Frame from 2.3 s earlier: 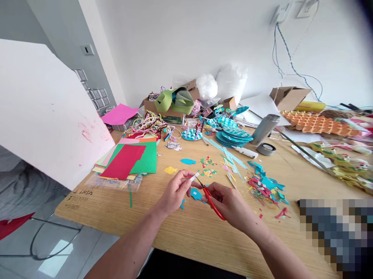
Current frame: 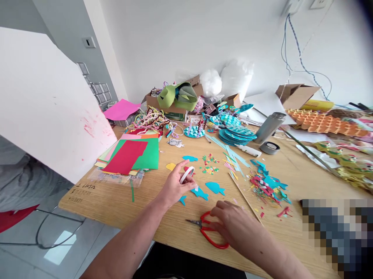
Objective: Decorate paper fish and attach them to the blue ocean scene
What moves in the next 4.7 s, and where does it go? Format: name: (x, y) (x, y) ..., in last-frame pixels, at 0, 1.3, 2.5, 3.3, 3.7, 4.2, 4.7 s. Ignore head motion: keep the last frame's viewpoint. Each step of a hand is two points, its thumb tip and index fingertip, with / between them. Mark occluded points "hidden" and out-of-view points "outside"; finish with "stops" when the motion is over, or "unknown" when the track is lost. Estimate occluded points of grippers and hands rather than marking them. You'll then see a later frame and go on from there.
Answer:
white tape roll: (187, 175) (189, 177) (187, 169) (195, 166) (199, 170) stops
left hand: (200, 185)/(189, 161) (199, 184)/(194, 164) (191, 172)/(185, 157) (210, 183)/(217, 168) (211, 185)/(219, 168) (210, 187)/(219, 169) (210, 188)/(217, 170)

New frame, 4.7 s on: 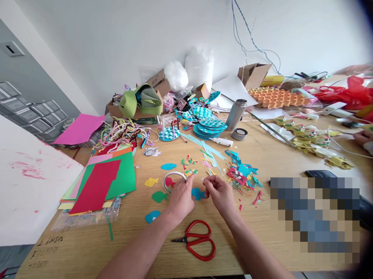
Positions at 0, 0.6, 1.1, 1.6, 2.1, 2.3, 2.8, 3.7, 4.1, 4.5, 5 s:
white tape roll: (175, 183) (174, 184) (174, 184) (177, 183) (180, 182) (180, 182) (179, 181) (179, 180) (180, 179) (170, 176) (170, 177)
wide blue paper angelfish: (198, 194) (197, 194) (197, 195) (197, 195) (197, 195) (197, 195) (197, 195) (197, 193) (196, 192) (186, 181) (184, 181)
left hand: (191, 196)/(195, 175) (189, 197)/(193, 175) (189, 198)/(193, 176) (189, 198)/(193, 176) (189, 197)/(195, 173) (189, 197)/(196, 173) (189, 197)/(194, 170) (189, 198)/(193, 170) (189, 196)/(190, 168) (183, 183)/(173, 157) (181, 182)/(174, 157)
right hand: (203, 179)/(205, 184) (199, 182)/(199, 186) (205, 180)/(206, 183) (199, 179)/(199, 182) (197, 177)/(198, 181) (195, 177)/(197, 181) (203, 178)/(205, 183) (200, 180)/(202, 185) (202, 180)/(204, 185) (190, 178)/(192, 184) (185, 184)/(187, 189)

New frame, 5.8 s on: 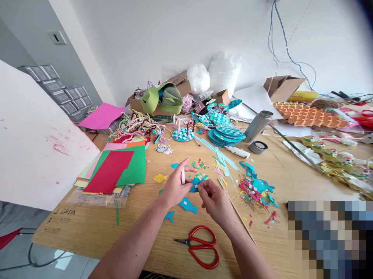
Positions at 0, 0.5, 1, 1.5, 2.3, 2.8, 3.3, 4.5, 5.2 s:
red-handled scissors: (198, 246) (198, 246) (198, 246) (198, 246) (198, 246) (198, 246) (198, 246) (207, 227) (195, 215)
white tape roll: (183, 176) (183, 177) (183, 177) (182, 176) (182, 168) (188, 178) (187, 186) (173, 183) (176, 191)
wide blue paper angelfish: (196, 184) (196, 184) (196, 184) (197, 183) (208, 198) stops
left hand: (193, 185)/(190, 158) (194, 185)/(190, 158) (196, 185)/(189, 159) (194, 184)/(187, 158) (188, 169)/(183, 154) (198, 189)/(191, 163) (193, 189)/(193, 180) (177, 182)/(176, 182) (182, 187)/(182, 188)
right hand: (198, 186)/(199, 192) (198, 186)/(198, 191) (197, 185)/(197, 191) (202, 181)/(205, 186) (210, 196)/(208, 189) (209, 185)/(204, 183) (198, 184)/(195, 188) (208, 230)/(206, 235) (187, 220)/(196, 224)

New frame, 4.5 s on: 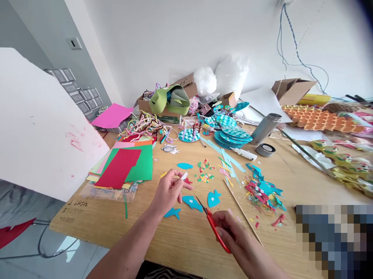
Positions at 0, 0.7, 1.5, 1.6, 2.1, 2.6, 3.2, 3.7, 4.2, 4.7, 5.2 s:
red-handled scissors: (213, 224) (202, 212) (208, 214) (208, 214) (212, 208) (208, 215) (204, 236) (194, 239) stops
white tape roll: (181, 180) (184, 187) (187, 188) (188, 188) (186, 189) (181, 181) (165, 174) (168, 180) (161, 181) (148, 179) (149, 182)
left hand: (185, 179)/(184, 180) (190, 184)/(190, 185) (193, 185)/(193, 187) (194, 186)/(193, 187) (192, 187)/(190, 187) (193, 191)/(186, 167) (176, 178)/(167, 160) (181, 186)/(173, 163) (174, 184)/(168, 166) (160, 183)/(146, 160) (159, 187)/(148, 165)
right hand: (215, 226)/(213, 231) (194, 216)/(203, 220) (199, 210)/(205, 221) (200, 211)/(207, 222) (209, 208)/(212, 210) (205, 213)/(206, 209) (207, 240)/(208, 233) (185, 184)/(183, 187) (178, 185)/(179, 190) (177, 185)/(175, 184) (175, 193)/(171, 177)

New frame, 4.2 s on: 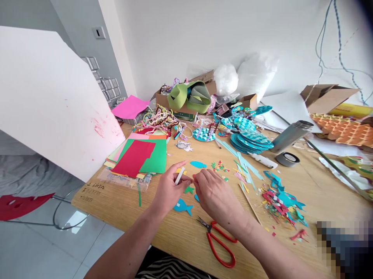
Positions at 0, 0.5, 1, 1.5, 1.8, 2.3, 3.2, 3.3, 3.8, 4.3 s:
white tape roll: (180, 176) (166, 171) (166, 174) (165, 174) (169, 172) (168, 169) (168, 169) (168, 169) (170, 169) (171, 169)
small green paper fish: (189, 190) (189, 190) (183, 187) (182, 184) (183, 184) (186, 175) stops
left hand: (194, 180)/(187, 162) (178, 177)/(164, 153) (175, 182)/(165, 158) (179, 183)/(168, 158) (181, 179)/(167, 155) (182, 170)/(165, 155) (182, 170)/(166, 154) (182, 170)/(167, 154) (185, 171)/(169, 155) (186, 173)/(170, 155)
right hand: (197, 182)/(197, 187) (192, 182)/(191, 180) (188, 189)/(184, 173) (185, 186)/(184, 170) (186, 179)/(189, 165) (190, 171)/(191, 176) (189, 172)/(189, 178) stops

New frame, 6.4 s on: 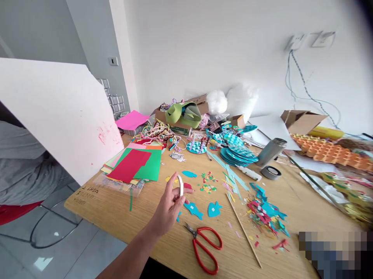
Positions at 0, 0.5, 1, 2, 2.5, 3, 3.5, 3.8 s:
red-handled scissors: (203, 243) (201, 242) (224, 239) (214, 201) (219, 199) (211, 202) stops
white tape roll: (180, 186) (204, 182) (196, 178) (204, 192) (200, 189) stops
left hand: (184, 195)/(177, 175) (211, 195)/(207, 174) (200, 185)/(197, 170) (208, 200)/(208, 186) (205, 191)/(200, 188) (202, 188)/(197, 184) stops

